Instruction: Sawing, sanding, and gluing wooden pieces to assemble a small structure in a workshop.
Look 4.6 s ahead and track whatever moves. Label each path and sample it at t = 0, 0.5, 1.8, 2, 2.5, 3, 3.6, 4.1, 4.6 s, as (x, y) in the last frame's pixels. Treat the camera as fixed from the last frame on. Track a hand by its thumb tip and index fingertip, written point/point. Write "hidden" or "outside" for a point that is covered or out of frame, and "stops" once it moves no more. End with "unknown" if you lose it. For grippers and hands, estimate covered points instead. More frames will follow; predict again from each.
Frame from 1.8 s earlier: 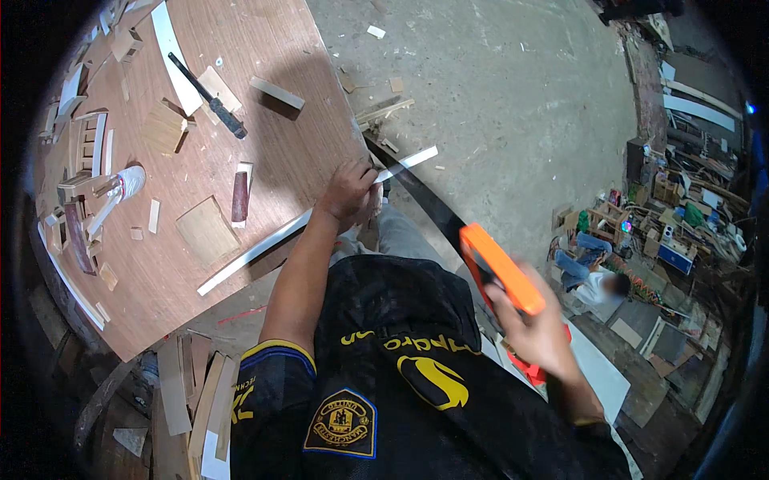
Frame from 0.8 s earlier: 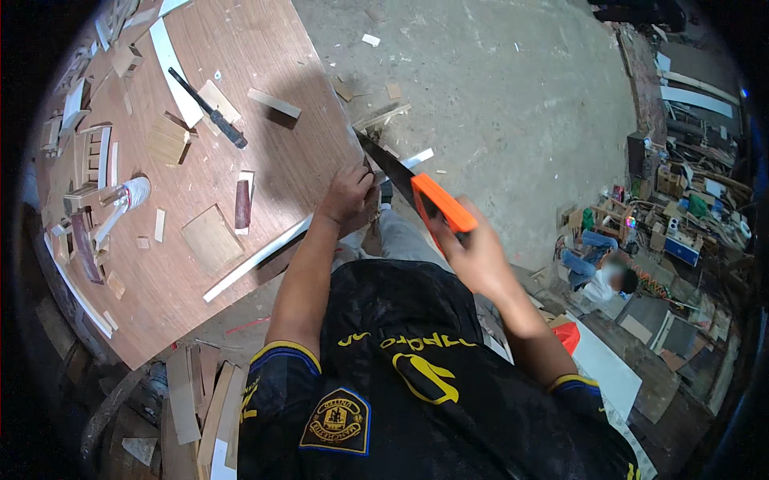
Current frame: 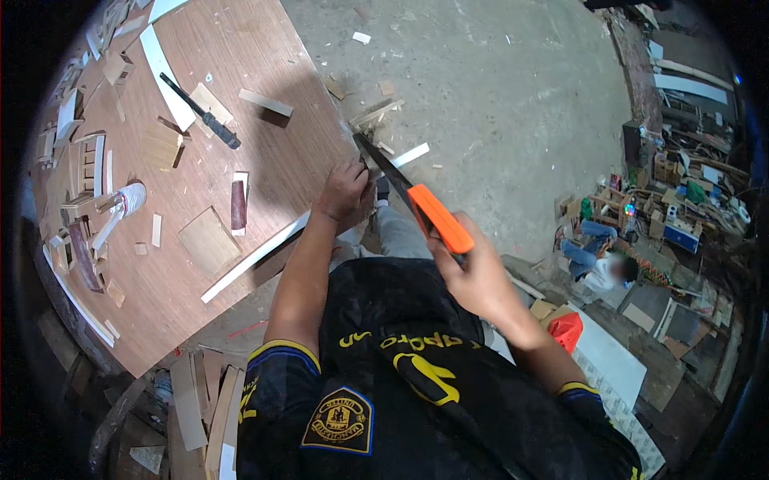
hand saw with orange handle: (419, 200) (425, 195) (490, 260) (481, 248) (445, 223) (495, 249) (411, 173) (473, 227) (461, 203)
long white wooden strip: (292, 229) (293, 224) (294, 226) (296, 225) (293, 231) (303, 223) (296, 213) (295, 216) (293, 220)
right hand: (437, 240)/(443, 228) (445, 233)/(449, 228) (512, 320)/(516, 306) (499, 302)/(503, 290) (467, 271)/(475, 259) (523, 319)/(525, 301) (433, 206)/(439, 196) (494, 280)/(506, 267) (486, 251)/(497, 243)

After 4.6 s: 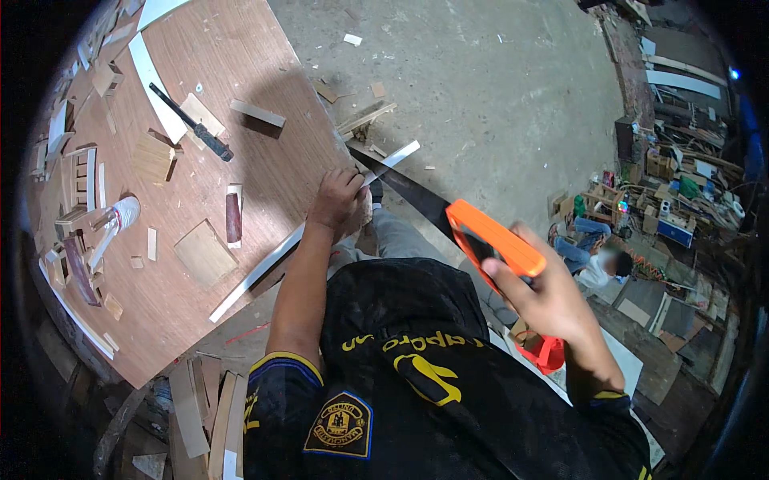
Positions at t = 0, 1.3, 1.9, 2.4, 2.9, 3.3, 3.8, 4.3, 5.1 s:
hand saw with orange handle: (459, 217) (408, 179) (410, 187) (500, 255) (452, 208) (495, 252) (473, 267) (463, 265) (440, 206)
short white wooden piece: hidden hidden hidden hidden hidden hidden (397, 159) (397, 161) (407, 128)
left hand: (364, 189)/(360, 181) (361, 188)/(360, 179) (366, 189)/(363, 179) (363, 189)/(358, 179) (364, 188)/(363, 179) (366, 188)/(361, 179) (359, 161)/(354, 158) (407, 163)/(396, 170) (418, 122)/(416, 136)
right hand: (485, 266)/(494, 256) (426, 214)/(435, 205) (433, 231)/(442, 222) (530, 318)/(537, 296) (477, 254)/(485, 245) (524, 315)/(535, 298) (501, 373)/(504, 327) (505, 377)/(503, 323) (453, 256)/(458, 243)

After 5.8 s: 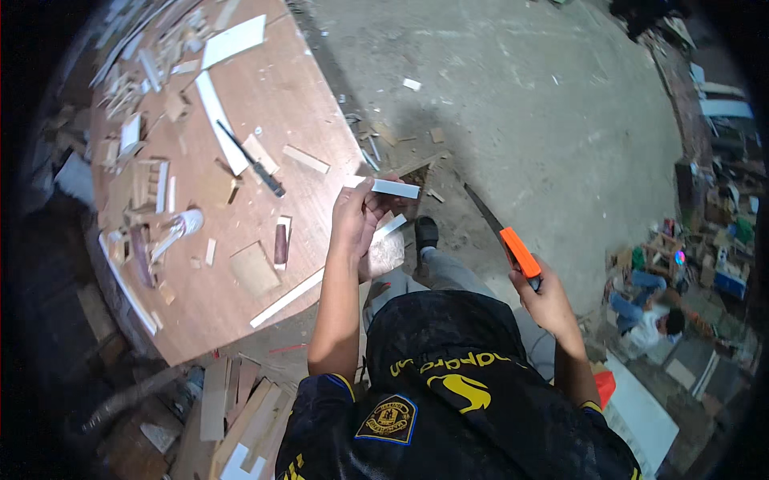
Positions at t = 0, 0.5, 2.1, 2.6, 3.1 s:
hand saw with orange handle: (507, 236) (514, 205) (493, 208) (500, 214) (503, 216)
short white wooden piece: (395, 188) (292, 199) (313, 160) (312, 146) (310, 141)
left hand: (367, 178)/(376, 177) (300, 211)/(307, 206) (337, 177)/(310, 158) (334, 161)/(307, 146) (333, 156)/(306, 141)
right hand: (511, 276)/(515, 274) (526, 250)/(528, 245) (505, 247)/(507, 243) (509, 249)/(511, 248) (511, 250)/(513, 249)

